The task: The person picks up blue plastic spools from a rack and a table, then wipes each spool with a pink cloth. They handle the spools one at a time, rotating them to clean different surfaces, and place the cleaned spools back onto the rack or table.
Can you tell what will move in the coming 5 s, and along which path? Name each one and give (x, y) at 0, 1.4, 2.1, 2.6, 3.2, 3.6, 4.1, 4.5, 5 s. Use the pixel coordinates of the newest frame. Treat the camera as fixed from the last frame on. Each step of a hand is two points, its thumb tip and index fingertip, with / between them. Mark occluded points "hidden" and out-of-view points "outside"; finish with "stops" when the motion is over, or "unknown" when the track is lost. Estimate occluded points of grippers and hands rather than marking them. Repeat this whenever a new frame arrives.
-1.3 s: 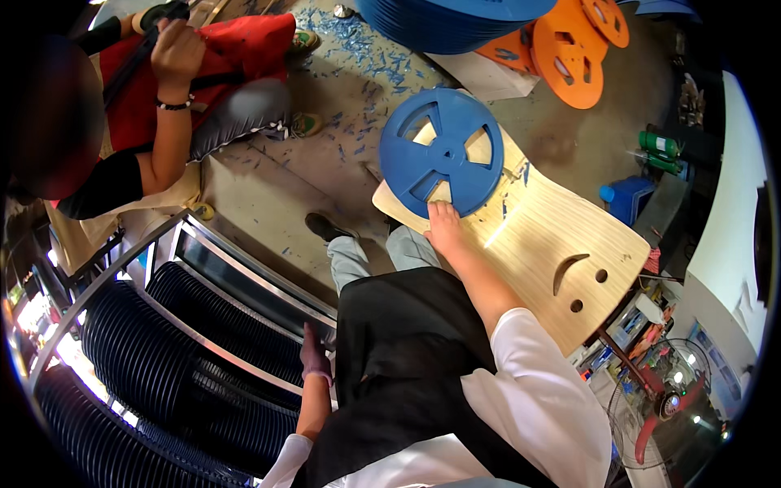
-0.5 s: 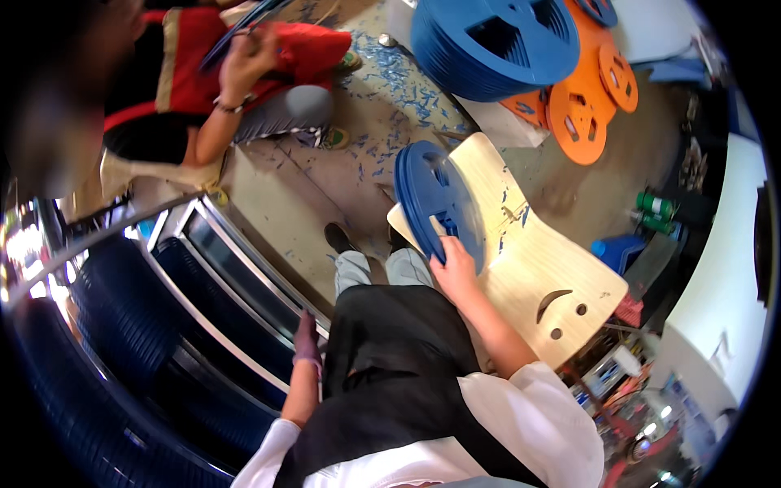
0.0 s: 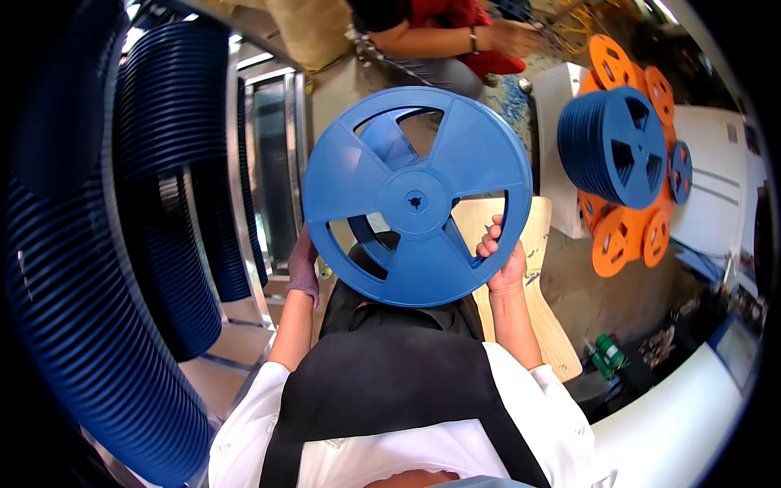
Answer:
blue plastic spool: (416, 198) (293, 192) (231, 238) (217, 254) (227, 256) (237, 248) (291, 218) (359, 209) (349, 213)
blue plastic spool: (417, 207) (452, 179) (411, 180) (416, 178) (412, 183) (407, 172) (402, 173) (363, 197) (349, 204)
left hand: (308, 224)/(314, 224) (275, 222)/(320, 196) (226, 275)/(279, 232) (217, 291)/(251, 245) (229, 287)/(263, 245) (242, 273)/(265, 237) (315, 230)/(319, 212) (361, 219)/(402, 211) (334, 217)/(371, 215)
right hand: (515, 226)/(496, 217) (527, 209)/(490, 200) (511, 212)/(476, 199) (519, 213)/(485, 201) (521, 211)/(489, 203) (513, 203)/(482, 195) (482, 210)/(435, 204) (331, 305)/(325, 263) (467, 272)/(480, 262)

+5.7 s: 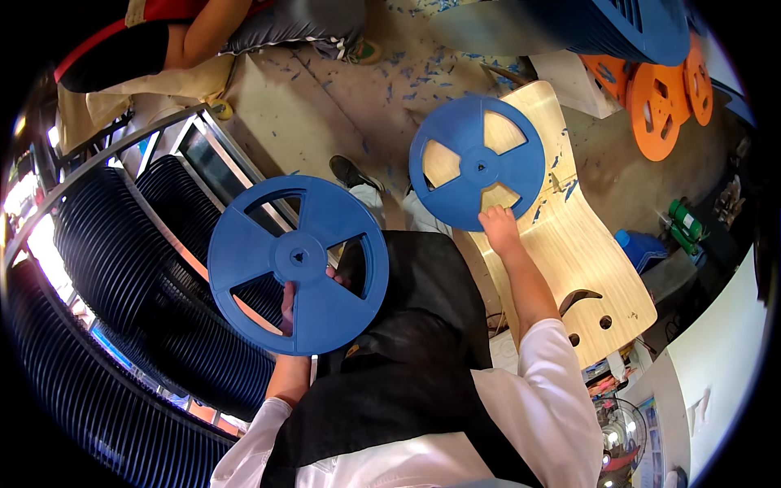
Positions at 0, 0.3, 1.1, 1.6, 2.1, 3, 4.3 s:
blue plastic spool: (299, 265) (286, 270) (221, 316) (199, 267) (161, 219) (153, 204) (232, 309)
blue plastic spool: (299, 259) (286, 264) (226, 303) (204, 261) (163, 210) (154, 193) (239, 304)
blue plastic spool: (478, 166) (472, 176) (196, 209) hidden (75, 95) (82, 85) (76, 79)
left hand: (285, 281)/(321, 259) (276, 287)/(311, 263) (241, 317)/(246, 303) (207, 291)/(205, 262) (159, 250)/(169, 223) (141, 233)/(164, 212) (245, 347)/(229, 309)
right hand: (485, 223)/(484, 219) (479, 244)/(477, 239) (237, 170)/(238, 174) unknown

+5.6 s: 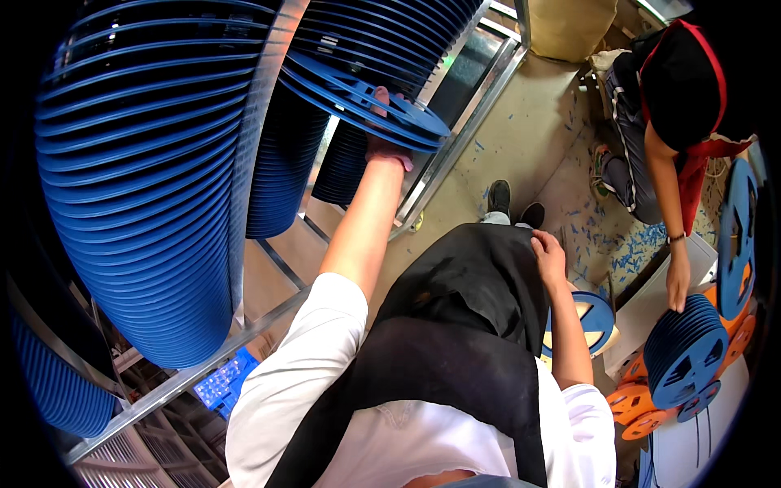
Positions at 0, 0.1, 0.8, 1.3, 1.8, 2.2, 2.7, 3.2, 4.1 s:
blue plastic spool: (576, 325) (576, 325) (576, 325) (576, 325) (568, 324) (576, 335) (565, 279) (574, 257) (537, 221)
left hand: (380, 91)/(386, 90) (376, 85)/(388, 79) (373, 89)/(371, 73) (429, 213)/(424, 215) (413, 216)/(418, 206) (476, 234)/(473, 221) (512, 244)/(505, 229) (444, 143)/(445, 147) (393, 189)/(399, 182)
right hand: (534, 240)/(536, 232) (531, 240)/(533, 232) (522, 237)/(524, 230) (535, 287)/(542, 289) (516, 324)/(529, 328) (507, 319)/(521, 318) (473, 308)/(491, 299) (498, 311)/(511, 305) (588, 278)/(579, 271)

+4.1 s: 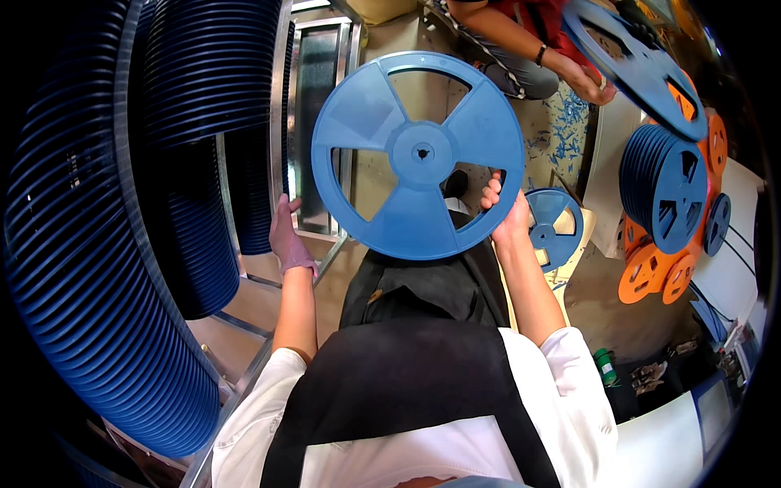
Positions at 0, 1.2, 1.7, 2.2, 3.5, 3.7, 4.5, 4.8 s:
blue plastic spool: (420, 154) (281, 233) (257, 234) (214, 181) hidden hidden hidden hidden
left hand: (281, 204)/(288, 196) (298, 239)/(342, 211) (277, 230)/(313, 202) (230, 168)/(254, 150) (265, 169)/(248, 158) (302, 171)/(290, 168) (434, 267)/(433, 254) (458, 270)/(453, 256)
right hand: (510, 176)/(496, 174) (436, 207)/(430, 180) (453, 197)/(445, 186) (441, 217)/(435, 208) (465, 215)/(460, 206) (482, 240)/(477, 228) (501, 396)/(514, 395) (512, 384)/(519, 379)

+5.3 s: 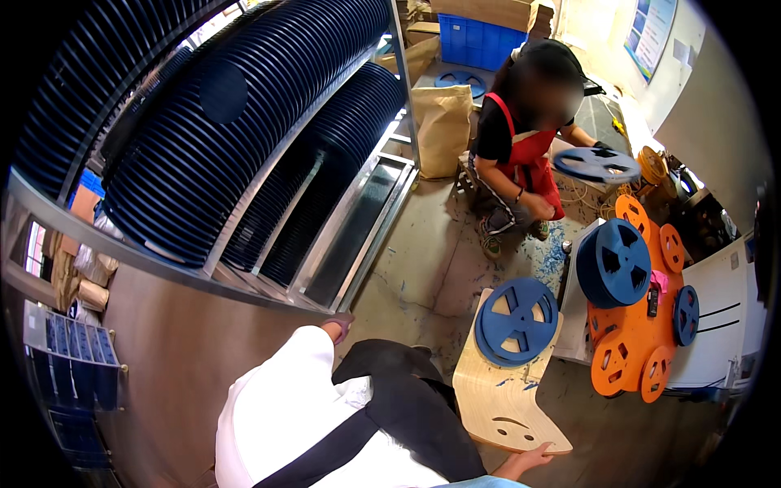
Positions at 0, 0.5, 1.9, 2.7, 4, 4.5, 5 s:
small black handheld meter: (653, 300) (653, 300) (653, 300) (653, 300) (653, 300) (643, 303) (635, 305)
left hand: (358, 327)/(353, 324) (433, 386)/(431, 374) (444, 358)/(437, 339) (538, 417)/(532, 396) (543, 411)/(536, 407) (558, 419)/(546, 418) (562, 412)/(550, 414)
right hand: (552, 443)/(555, 445) (566, 432)/(578, 436) (533, 426)/(539, 422) (596, 431)/(596, 426) (634, 332)/(641, 331) (625, 322)/(639, 312) (625, 322)/(615, 322)

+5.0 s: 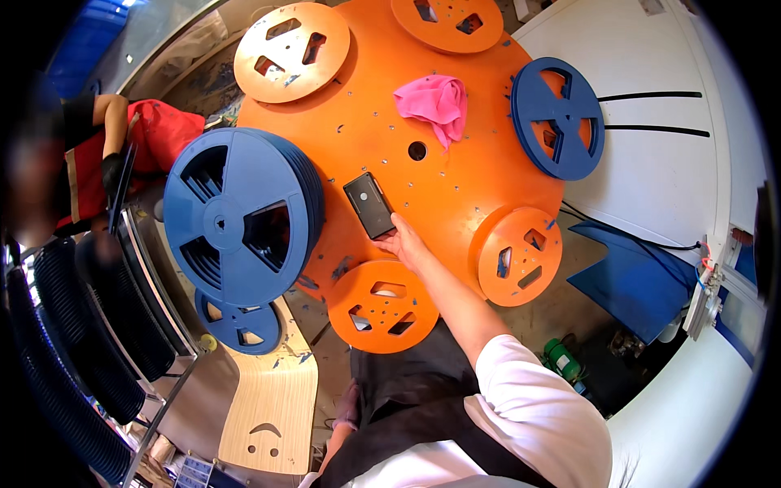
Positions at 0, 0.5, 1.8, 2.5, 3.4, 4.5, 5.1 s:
pink cloth: (433, 105) (439, 95) (440, 209) stops
left hand: (356, 386)/(356, 379) (360, 388)/(360, 380) (357, 386)/(362, 377) (237, 335)/(220, 316) (248, 332)/(242, 316) (368, 408)/(358, 398) (346, 393)/(339, 376)
right hand: (393, 213)/(377, 220) (449, 104)/(453, 99) (320, 244)/(305, 240) (322, 266)/(284, 253) (367, 293)/(385, 259) (374, 358)/(366, 341) (157, 277)/(159, 237)

